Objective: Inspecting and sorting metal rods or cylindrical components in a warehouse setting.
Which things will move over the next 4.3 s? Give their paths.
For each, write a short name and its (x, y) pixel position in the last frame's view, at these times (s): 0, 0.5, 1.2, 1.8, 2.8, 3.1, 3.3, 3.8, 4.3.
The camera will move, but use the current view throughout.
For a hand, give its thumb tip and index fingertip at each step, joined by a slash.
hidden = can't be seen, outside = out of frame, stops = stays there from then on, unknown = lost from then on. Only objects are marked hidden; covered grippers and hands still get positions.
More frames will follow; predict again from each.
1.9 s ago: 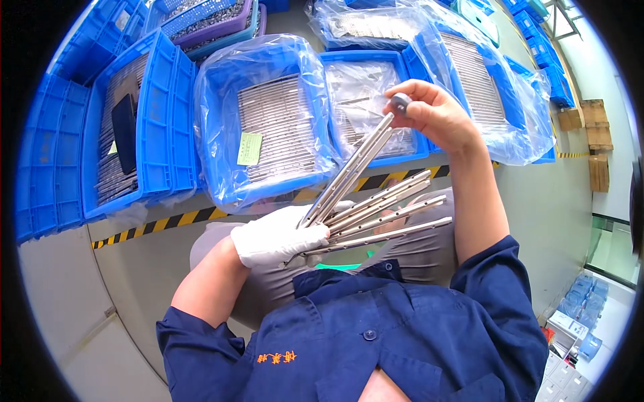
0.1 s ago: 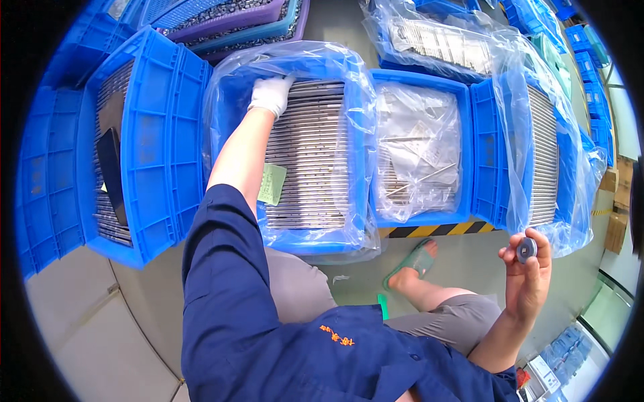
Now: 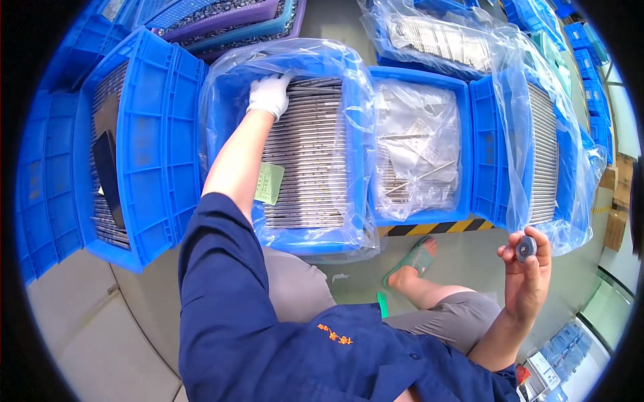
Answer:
round knurled ring gauge: (525, 247) (515, 254) (494, 310) (536, 327) (543, 319) (542, 322) (541, 321) (545, 320) (548, 322)
left hand: (285, 90)/(290, 75) (315, 117)/(304, 92) (321, 79)/(318, 55) (533, 138)/(542, 121) (506, 102)/(524, 94) (510, 94)/(525, 81) (514, 100)/(524, 77) (514, 100)/(512, 83) (528, 102)/(525, 91)
right hand: (533, 260)/(527, 226) (520, 268)/(518, 230) (486, 329)/(496, 294) (531, 346)/(537, 321) (542, 333)/(544, 309) (538, 337)/(547, 310) (538, 336)/(546, 309) (546, 334)/(547, 312) (550, 334)/(548, 316)

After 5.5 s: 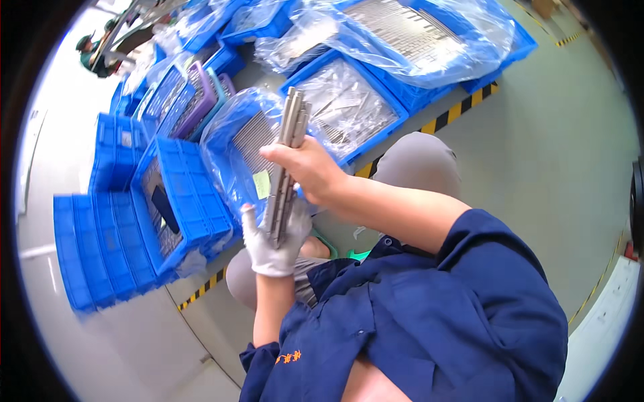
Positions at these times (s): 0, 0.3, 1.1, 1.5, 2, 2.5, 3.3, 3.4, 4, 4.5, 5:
bundle of steel rods: (286, 166) (272, 183) (239, 160) (236, 157) (236, 160) (260, 158) (265, 163) (268, 162) (279, 148) (264, 176) (277, 122)
left hand: (243, 204)/(279, 187) (249, 214)/(272, 197) (254, 183)/(260, 191) (252, 180)/(259, 188) (257, 184)/(263, 189) (272, 195)/(283, 191) (272, 200)/(287, 198) (274, 200)/(289, 197) (266, 195)/(271, 170) (247, 202)/(292, 194) (262, 208)/(294, 190)
right hand: (262, 153)/(268, 159) (253, 170)/(256, 172) (291, 146)/(275, 147) (287, 143)/(273, 147) (289, 74)/(283, 84) (249, 118)/(245, 131) (252, 103)/(252, 123) (254, 98)/(254, 119) (298, 56)/(296, 69) (245, 126)/(242, 137) (285, 44)/(280, 54)

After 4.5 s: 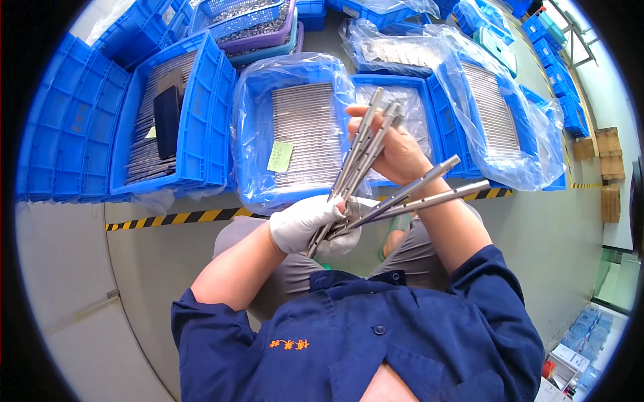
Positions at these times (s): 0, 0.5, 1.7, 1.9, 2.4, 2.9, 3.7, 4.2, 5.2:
round knurled ring gauge: hidden hidden hidden hidden (381, 187) hidden hidden (320, 171) (319, 180)
bundle of steel rods: (360, 176) (402, 133) (314, 161) (291, 162) (379, 254) (359, 263) (298, 156) (299, 153) (295, 159)
paper form in clear plastic sleeve: (406, 132) (406, 132) (406, 132) (406, 132) (406, 132) (406, 132) (406, 132) (390, 145) (425, 145)
left hand: (344, 199)/(378, 213) (357, 216)/(375, 207) (316, 176)/(328, 174) (306, 157)/(307, 149) (392, 292)/(393, 278) (375, 280)/(381, 273) (313, 180)/(324, 177) (314, 164)/(316, 172) (314, 174)/(314, 177)
right hand: (378, 113)/(346, 113) (459, 77)/(444, 77) (312, 236)/(311, 222) (324, 244)/(316, 214) (358, 170)/(341, 198) (349, 173)/(332, 180) (331, 220)/(300, 156) (402, 143)/(402, 142) (439, 120)/(434, 113)

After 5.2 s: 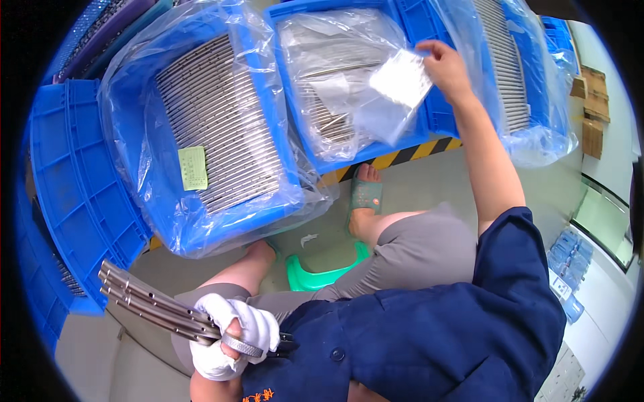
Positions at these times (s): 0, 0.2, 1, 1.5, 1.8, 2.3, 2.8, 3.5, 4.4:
round knurled ring gauge: (241, 346) (248, 358) (243, 331) (252, 331) (251, 333) (253, 336) stops
bundle of steel rods: (191, 322) (194, 332) (212, 311) (224, 312) (222, 314) (220, 318) stops
paper form in clear plastic sleeve: (396, 88) (383, 103) (335, 111) (347, 128) (351, 131) stops
left hand: (230, 353)/(232, 328) (237, 364)/(238, 341) (235, 336)/(238, 318) (243, 335)/(247, 318) (240, 337)/(244, 319) (242, 338)/(248, 324) (242, 343)/(243, 323) stops
right hand: (420, 59)/(412, 48) (391, 57)/(356, 45) (362, 117)/(356, 111) (376, 107)/(373, 109) (379, 109)/(379, 113) (379, 110)/(379, 113) stops

